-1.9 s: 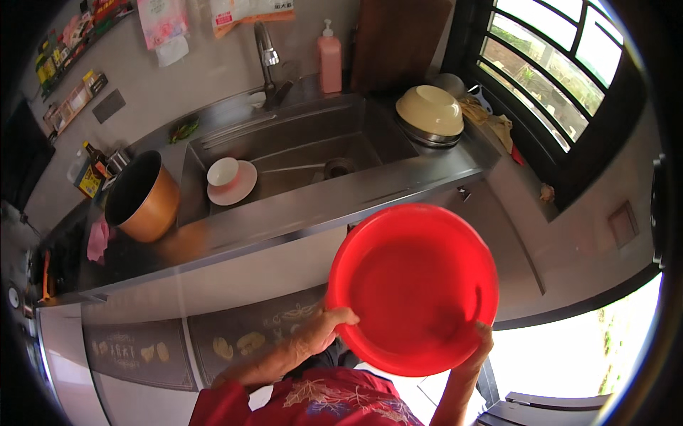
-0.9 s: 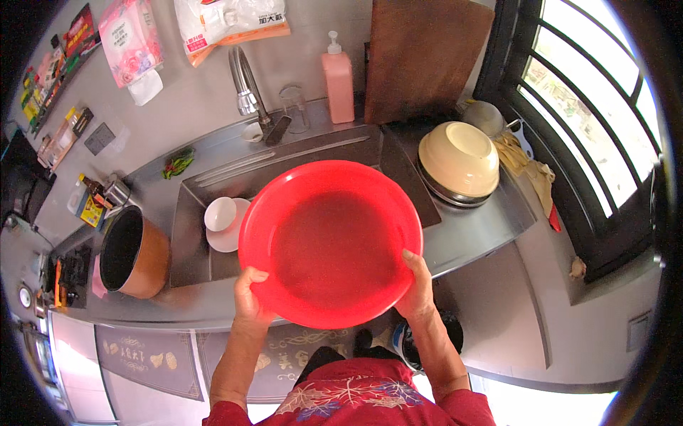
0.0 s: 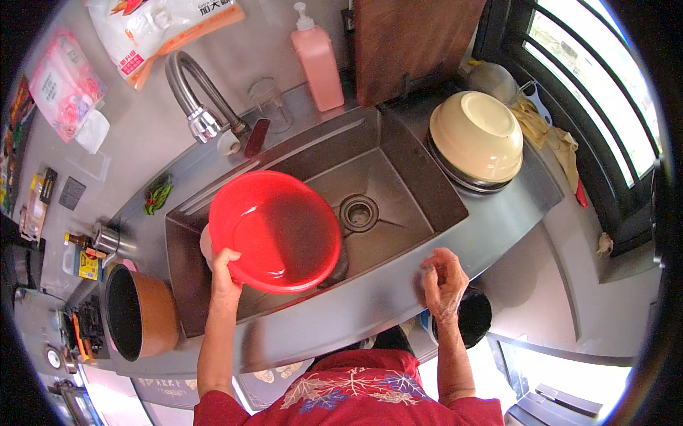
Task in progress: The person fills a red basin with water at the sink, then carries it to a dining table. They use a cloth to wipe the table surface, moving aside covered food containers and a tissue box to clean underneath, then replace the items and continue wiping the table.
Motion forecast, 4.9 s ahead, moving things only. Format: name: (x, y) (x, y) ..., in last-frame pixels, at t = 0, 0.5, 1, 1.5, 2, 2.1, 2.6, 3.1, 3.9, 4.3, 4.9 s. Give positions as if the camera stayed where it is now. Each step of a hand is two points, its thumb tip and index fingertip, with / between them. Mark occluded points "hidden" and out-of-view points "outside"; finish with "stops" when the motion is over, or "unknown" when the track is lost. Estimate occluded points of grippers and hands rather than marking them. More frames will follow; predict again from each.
red plastic basin: (275, 231) (287, 226) (304, 208) (306, 206) (262, 239) (269, 243) (258, 237) (265, 229) (285, 234) stops
left hand: (234, 252)/(233, 230) (258, 244)/(241, 217) (298, 240)/(257, 201) (304, 263)/(270, 222) (228, 288)/(223, 266) (227, 294)/(229, 268) (219, 301)/(222, 275) (224, 288)/(226, 263) (235, 288)/(240, 262) (233, 282)/(238, 256) (230, 279)/(236, 255)
right hand: (430, 268)/(436, 252) (427, 272)/(430, 261) (419, 283)/(421, 268) (424, 269)/(422, 250) (343, 163)/(332, 149) (313, 142)/(302, 130) (266, 130)/(265, 130) (280, 136)/(271, 132) (334, 152)/(310, 153) (347, 161)/(320, 155) (345, 164)/(319, 158)

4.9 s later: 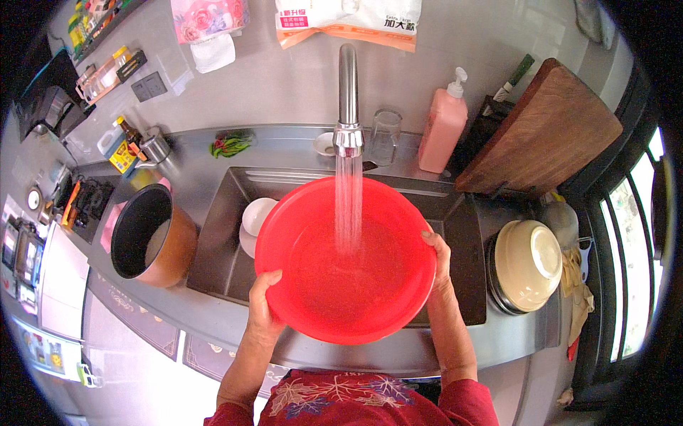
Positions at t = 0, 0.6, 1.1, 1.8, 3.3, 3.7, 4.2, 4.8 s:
red plastic basin: (345, 261) (346, 259) (345, 263) (346, 263) (338, 256) (333, 258) (333, 267) (364, 409)
left hand: (275, 272)/(289, 251) (271, 263)/(288, 245) (274, 268)/(290, 251) (275, 269)/(292, 255) (274, 297)/(281, 265) (271, 299)/(277, 267) (261, 289)/(276, 265) (276, 364)/(309, 350)
right hand: (426, 234)/(404, 213) (426, 237)/(405, 213) (421, 243)/(401, 217) (419, 247)/(398, 219) (383, 171)/(365, 172) (389, 167)/(372, 166) (403, 267)/(405, 238) outside

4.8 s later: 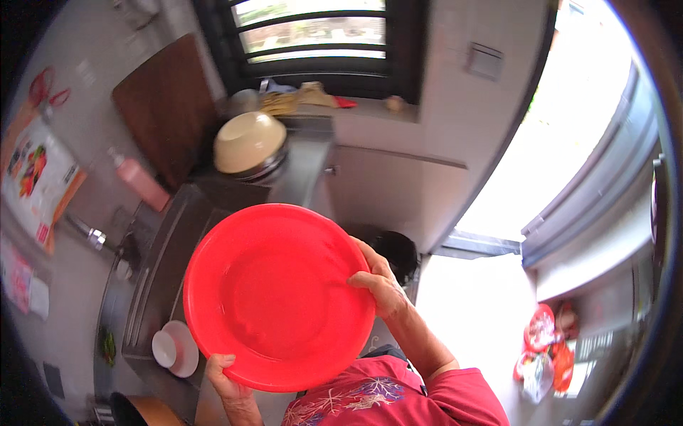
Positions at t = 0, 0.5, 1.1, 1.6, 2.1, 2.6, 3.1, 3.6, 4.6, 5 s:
red plastic basin: (280, 298) (509, 324) (580, 376) hidden hidden hidden hidden hidden hidden hidden
left hand: (223, 358)/(225, 331) (438, 332)/(444, 330) (571, 339)/(567, 341) (584, 395)/(580, 400) unknown
right hand: (351, 280)/(339, 239) (544, 348)/(551, 316) (569, 418)/(579, 410) unknown

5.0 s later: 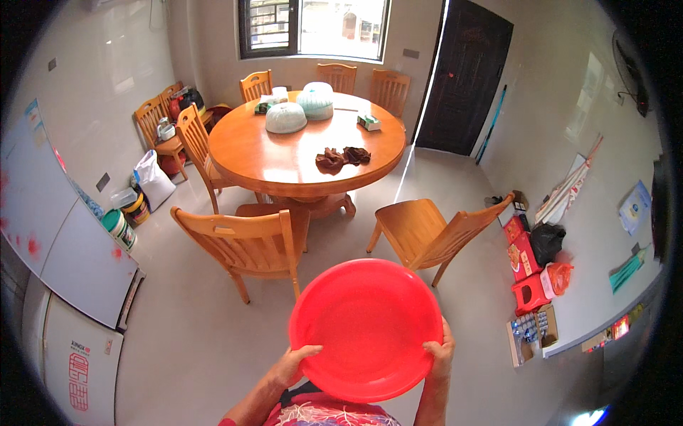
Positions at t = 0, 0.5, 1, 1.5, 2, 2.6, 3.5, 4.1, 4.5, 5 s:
red plastic basin: (366, 330) (372, 228) (348, 187) (315, 186) (308, 171) (306, 167) (300, 168) (310, 159) (310, 161) (305, 169)
reddish-brown cloth: (331, 160) (331, 160) (331, 160) (331, 160) (332, 146) (379, 136) stops
dark brown cloth: (356, 155) (356, 155) (356, 155) (356, 155) (356, 155) (351, 158) (337, 164) (353, 173) (349, 168) (356, 194)
left hand: (318, 346)/(322, 340) (339, 261)/(339, 252) (332, 222)/(326, 215) (307, 209)/(297, 204) (307, 188)/(302, 187) (308, 183)/(300, 182) (300, 186)/(292, 184) (313, 177)/(306, 175) (309, 179)/(301, 176) (299, 186)/(291, 186)
right hand: (428, 344)/(433, 309) (420, 227)/(414, 207) (384, 162)/(372, 160) (329, 170)/(325, 167) (331, 156)/(329, 157) (361, 174)/(354, 161) (340, 169)/(336, 160) (356, 173)/(354, 165) (349, 162)/(345, 155) (360, 175)/(353, 171)

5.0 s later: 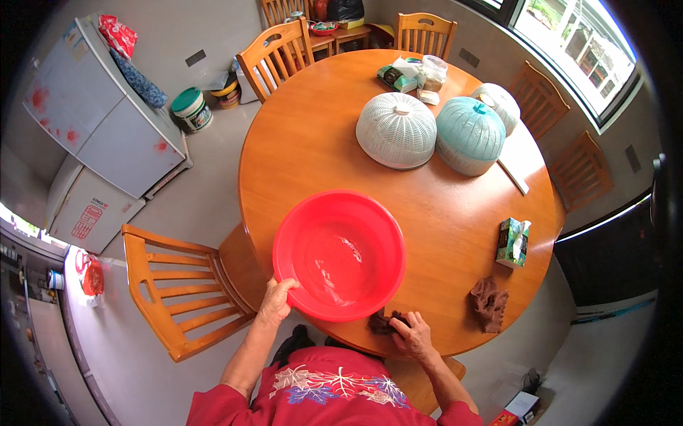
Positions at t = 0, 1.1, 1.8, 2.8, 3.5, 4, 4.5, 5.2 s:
red plastic basin: (339, 256) (349, 257) (350, 257) (270, 249) (222, 240) (203, 264) (210, 273) (220, 267)
reddish-brown cloth: (489, 304) (489, 304) (449, 285) (353, 299) (341, 237) (344, 279) (356, 293) (372, 311)
dark brown cloth: (385, 323) (343, 277) (260, 264) stops
left hand: (296, 284)/(295, 269) (288, 263)/(277, 248) (290, 280)/(294, 270) (235, 290)/(234, 271) (221, 284)/(216, 263) (217, 306)/(212, 289) (233, 310)/(229, 295) (251, 304)/(245, 294)
right hand: (397, 331)/(393, 320) (359, 291)/(355, 282) (431, 295)/(443, 282) (340, 326)/(334, 309) (330, 261)/(325, 242) (338, 302)/(332, 284) unknown

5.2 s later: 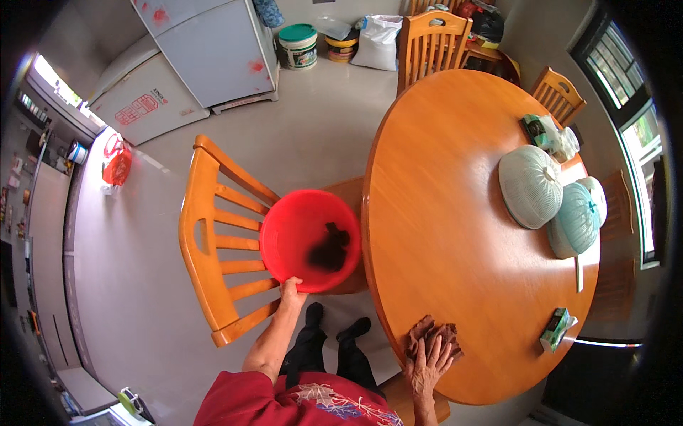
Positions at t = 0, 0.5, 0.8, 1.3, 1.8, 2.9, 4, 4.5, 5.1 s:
red plastic basin: (311, 241) (323, 245) (326, 236) (214, 236) stops
reddish-brown cloth: (432, 341) (428, 314) (438, 254) (409, 284) (252, 320) hidden (404, 289) (476, 268) (471, 218)
wooden slat-back chair: (251, 241) (251, 241) (251, 241) (251, 241) (247, 251) (175, 243) (276, 225) stops
left hand: (300, 279)/(296, 264) (311, 274)/(308, 266) (319, 278)/(317, 273) (203, 277)/(221, 271) (204, 217)/(208, 217) (108, 217)/(107, 223) (325, 216)/(324, 200) (408, 236)/(416, 207) (414, 232)/(416, 207)
right hand: (409, 360)/(422, 341) (405, 340)/(412, 320) (421, 274)/(426, 253) (396, 307)/(401, 290) (244, 337)/(254, 306) (132, 303)/(129, 282) (386, 291)/(402, 279) (467, 267)/(485, 252) (446, 218)/(470, 209)

